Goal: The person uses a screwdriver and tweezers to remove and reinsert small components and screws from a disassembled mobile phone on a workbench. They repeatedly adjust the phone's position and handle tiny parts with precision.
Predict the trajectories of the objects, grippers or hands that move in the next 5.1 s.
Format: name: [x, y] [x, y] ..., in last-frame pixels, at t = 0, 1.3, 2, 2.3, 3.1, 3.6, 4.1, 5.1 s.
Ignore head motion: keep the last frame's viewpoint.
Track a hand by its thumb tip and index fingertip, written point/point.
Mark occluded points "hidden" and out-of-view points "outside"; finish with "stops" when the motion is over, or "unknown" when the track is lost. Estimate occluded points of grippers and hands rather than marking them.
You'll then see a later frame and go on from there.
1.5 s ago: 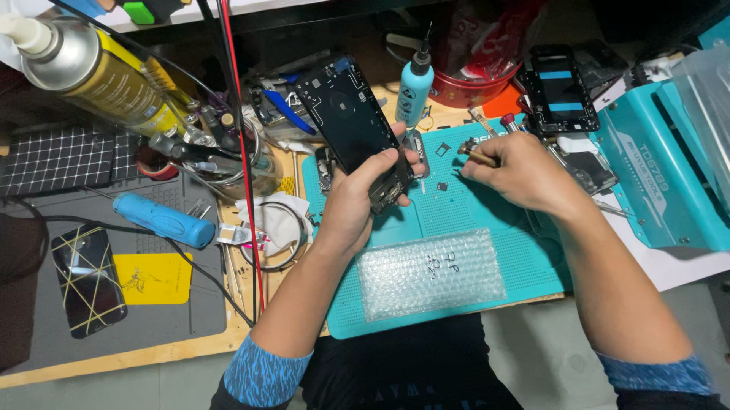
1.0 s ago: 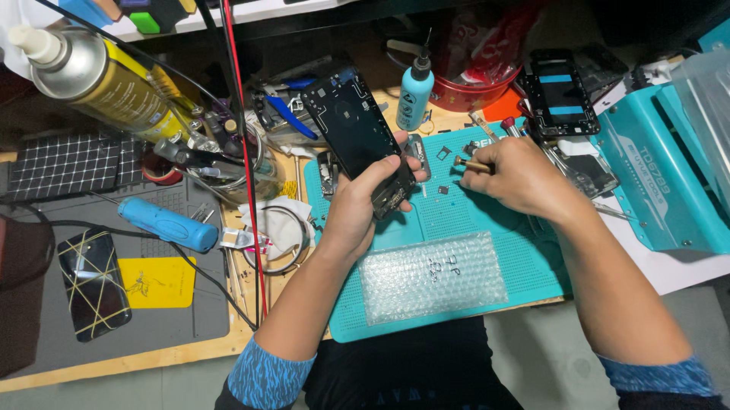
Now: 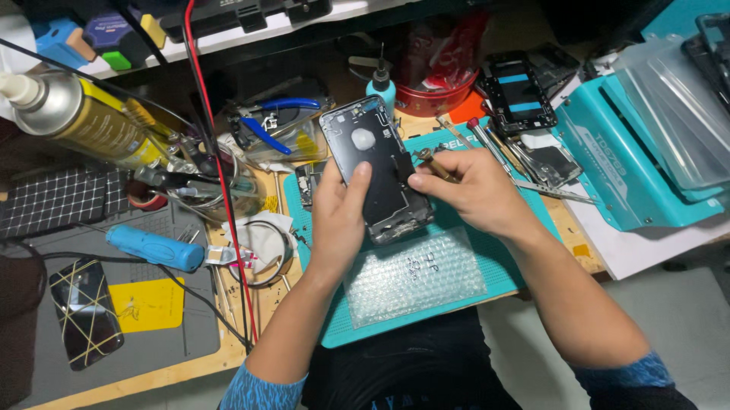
black phone back housing: [374, 169] [418, 257] [415, 272] [408, 275] stops
brass precision screwdriver: [439, 167] [410, 207] [441, 169] [494, 118] [483, 158] [484, 161] [516, 131] [520, 134]
left hand: [367, 166]/[370, 144] [416, 293]/[412, 205] [419, 311]/[415, 224] [419, 218]/[408, 177] [415, 196]/[414, 187] [424, 196]/[425, 182] [441, 188]/[434, 170] [433, 192]/[425, 187]
right hand: [415, 177]/[420, 189] [412, 224]/[419, 218] [430, 182]/[433, 182] [495, 108]/[469, 140] [457, 180]/[461, 171] [459, 180]/[463, 172] [494, 140]/[490, 133] [485, 142]/[493, 135]

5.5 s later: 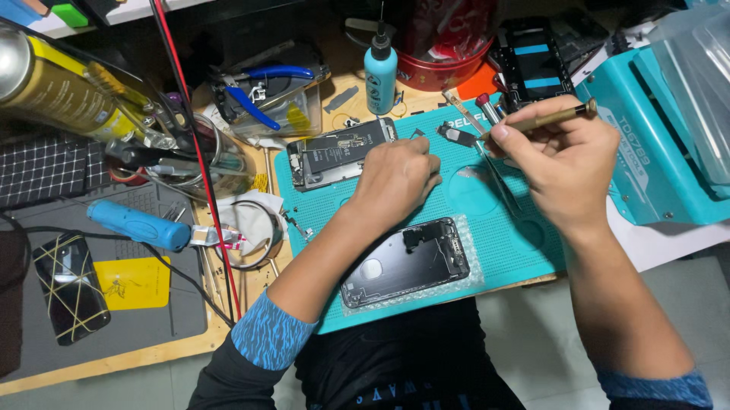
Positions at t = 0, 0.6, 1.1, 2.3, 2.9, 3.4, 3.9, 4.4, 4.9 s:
brass precision screwdriver: [542, 121] [519, 124] [543, 104] [508, 135] [490, 110] [490, 108] [478, 117] [481, 121] [529, 103]
small black and silver speaker module: [456, 134] [456, 134] [456, 134] [459, 124] [428, 96] [429, 106] [435, 106] [430, 105] [424, 102]
small black bar-shaped phone part: hidden hidden hidden hidden hidden hidden hidden [442, 121] [488, 106]
left hand: [439, 181]/[429, 176] [427, 160]/[422, 156] [393, 143]/[390, 132] [456, 133]/[464, 95] [418, 93]/[432, 64] [433, 106]/[439, 77] [435, 116]/[439, 81] [429, 116]/[429, 80] [421, 104]/[420, 83]
right hand: [502, 128]/[514, 119] [482, 134]/[490, 127] [525, 98]/[518, 105] [493, 149]/[510, 157] [450, 132]/[451, 101] [447, 132]/[460, 106] [447, 128]/[454, 105] [459, 125]/[456, 111] [508, 118]/[513, 109]

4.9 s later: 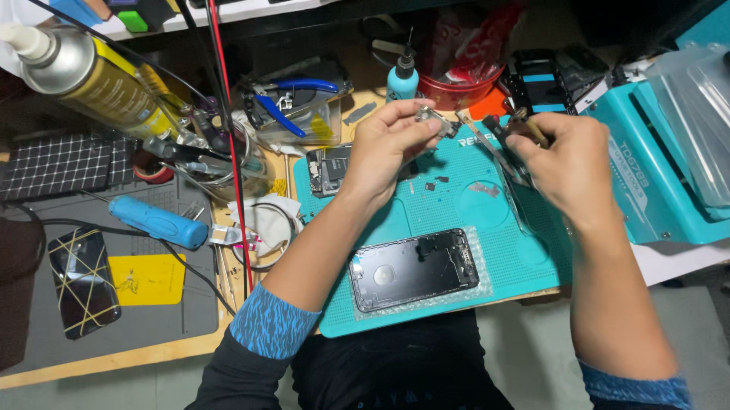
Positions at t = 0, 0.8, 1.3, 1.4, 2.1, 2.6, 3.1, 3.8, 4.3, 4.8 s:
brass precision screwdriver: [533, 128] [528, 127] [532, 122] [531, 124] [510, 145] [478, 141] [466, 146] [475, 147] [493, 135] [498, 137]
small black and silver speaker module: [437, 121] [452, 131] [455, 138] [453, 137] [444, 135] [439, 139] [407, 133] [404, 135] [438, 143] [435, 151]
small black bar-shaped phone part: [495, 128] [469, 159] stops
left hand: [432, 123]/[432, 104] [441, 135]/[439, 116] [437, 140]/[447, 113] [437, 140]/[445, 112] [434, 139]/[437, 119] [443, 145]/[438, 128] [420, 140]/[414, 128] [417, 143]/[412, 129] [422, 145]/[422, 127] [421, 160]/[420, 140]
right hand: [513, 141]/[518, 132] [488, 136]/[488, 123] [484, 140]/[486, 124] [483, 140]/[485, 122] [464, 155]/[468, 138] [461, 151]/[468, 143] [454, 156]/[468, 158] [470, 159]/[468, 148] [457, 154]/[458, 141] [461, 155]/[457, 137]

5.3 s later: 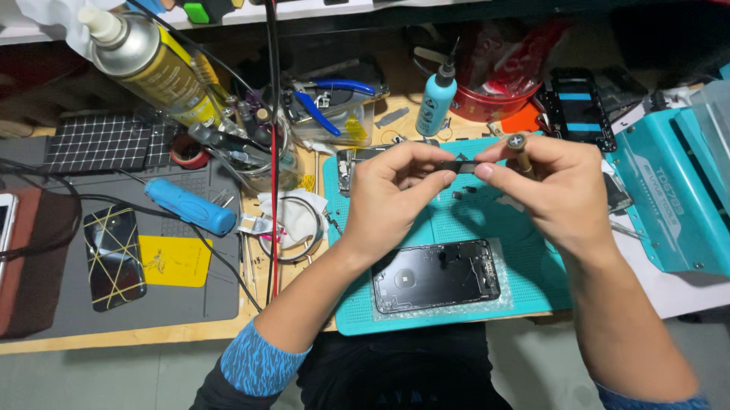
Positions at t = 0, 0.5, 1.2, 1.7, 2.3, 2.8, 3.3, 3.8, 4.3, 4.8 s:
black phone back housing: [436, 276] [436, 280] [435, 274] [473, 193] [448, 179] [453, 156] [452, 157] [449, 183] [434, 230] [435, 233]
brass precision screwdriver: [522, 158] [566, 137] [588, 138] [503, 154] [486, 152] [476, 171] [476, 174] [486, 168] [460, 144] [452, 156]
small black and silver speaker module: [460, 166] [513, 138] [527, 175] [445, 185] [437, 177] [433, 169] [433, 171] [438, 188] [421, 216] [431, 226]
left hand: [449, 177]/[451, 157] [477, 243]/[466, 230] [460, 230]/[458, 226] [430, 152]/[434, 157] [413, 158]/[416, 150] [413, 155]/[415, 145] [415, 156]/[425, 142] [419, 153]/[419, 163] [430, 163]/[436, 159] [438, 176]/[427, 182]
right hand: [481, 170]/[482, 156] [538, 141]/[542, 134] [543, 154]/[552, 134] [473, 165]/[478, 150] [468, 151]/[473, 135] [448, 175]/[465, 171] [452, 177]/[467, 177] [452, 166]/[466, 154] [449, 159]/[446, 140] [448, 171]/[451, 148]

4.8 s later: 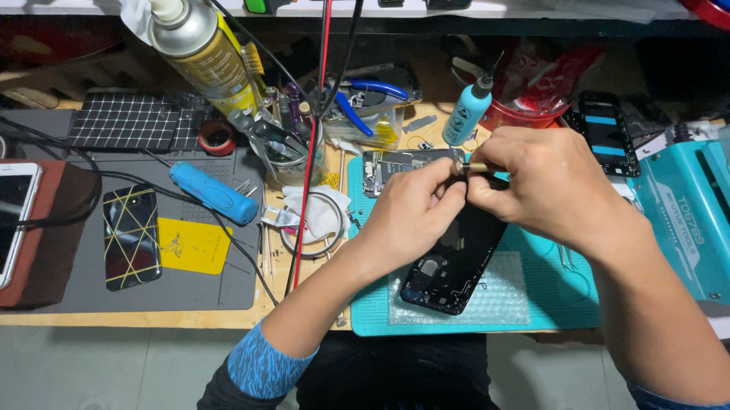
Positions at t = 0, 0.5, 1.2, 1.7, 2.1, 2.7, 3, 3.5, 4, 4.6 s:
black phone back housing: [459, 241] [448, 246] [455, 258] [458, 257] [454, 255] [454, 251] [451, 241] [465, 210] [465, 191] [474, 182]
brass precision screwdriver: [478, 167] [485, 172] [502, 157] [506, 153] [507, 154] [504, 158] [511, 161] [545, 138] [492, 179] [485, 183]
small black and silver speaker module: [449, 235] [435, 235] [437, 234] [444, 234] [442, 235] [438, 233] [436, 229] [439, 207] [443, 196] [451, 187]
left hand: [461, 186]/[449, 191] [457, 183]/[453, 193] [461, 181]/[461, 200] [459, 183]/[458, 203] [459, 177]/[460, 198] [458, 176]/[459, 194] [451, 166]/[443, 188] [444, 150]/[434, 183] [436, 142]/[439, 167] [444, 153]/[447, 159]
right hand: [472, 182]/[478, 159] [483, 183]/[477, 170] [487, 175]/[498, 194] [488, 171]/[476, 166] [487, 175]/[481, 172] [483, 174]/[473, 167] [480, 182]/[472, 159] [491, 155]/[508, 128] [458, 190]/[481, 196] [461, 190]/[476, 201]

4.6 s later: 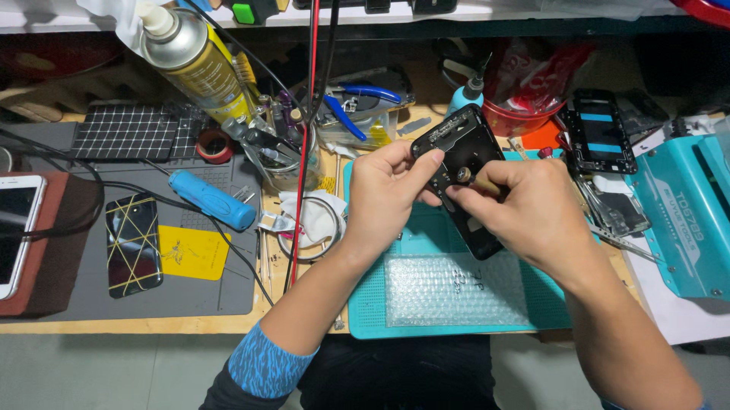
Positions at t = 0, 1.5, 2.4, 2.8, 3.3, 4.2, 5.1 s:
black phone back housing: [470, 182] [456, 210] [451, 212] [453, 204] [453, 210] [458, 219] [460, 221]
brass precision screwdriver: [481, 183] [535, 146] [496, 193] [479, 232] [465, 240] [471, 254] [471, 259]
small black and silver speaker module: [447, 188] [450, 187] [451, 187] [457, 181] [456, 186] [454, 199] [454, 201]
left hand: [439, 155]/[443, 161] [442, 177]/[445, 188] [431, 186]/[439, 173] [431, 179]/[441, 164] [425, 191]/[439, 181] [442, 196]/[448, 188] [441, 198]/[445, 192]
right hand: [457, 191]/[473, 202] [501, 163]/[505, 160] [464, 213]/[480, 170] [483, 200]/[468, 176] [476, 209]/[459, 186] [483, 223]/[460, 194] [486, 226]/[463, 196]

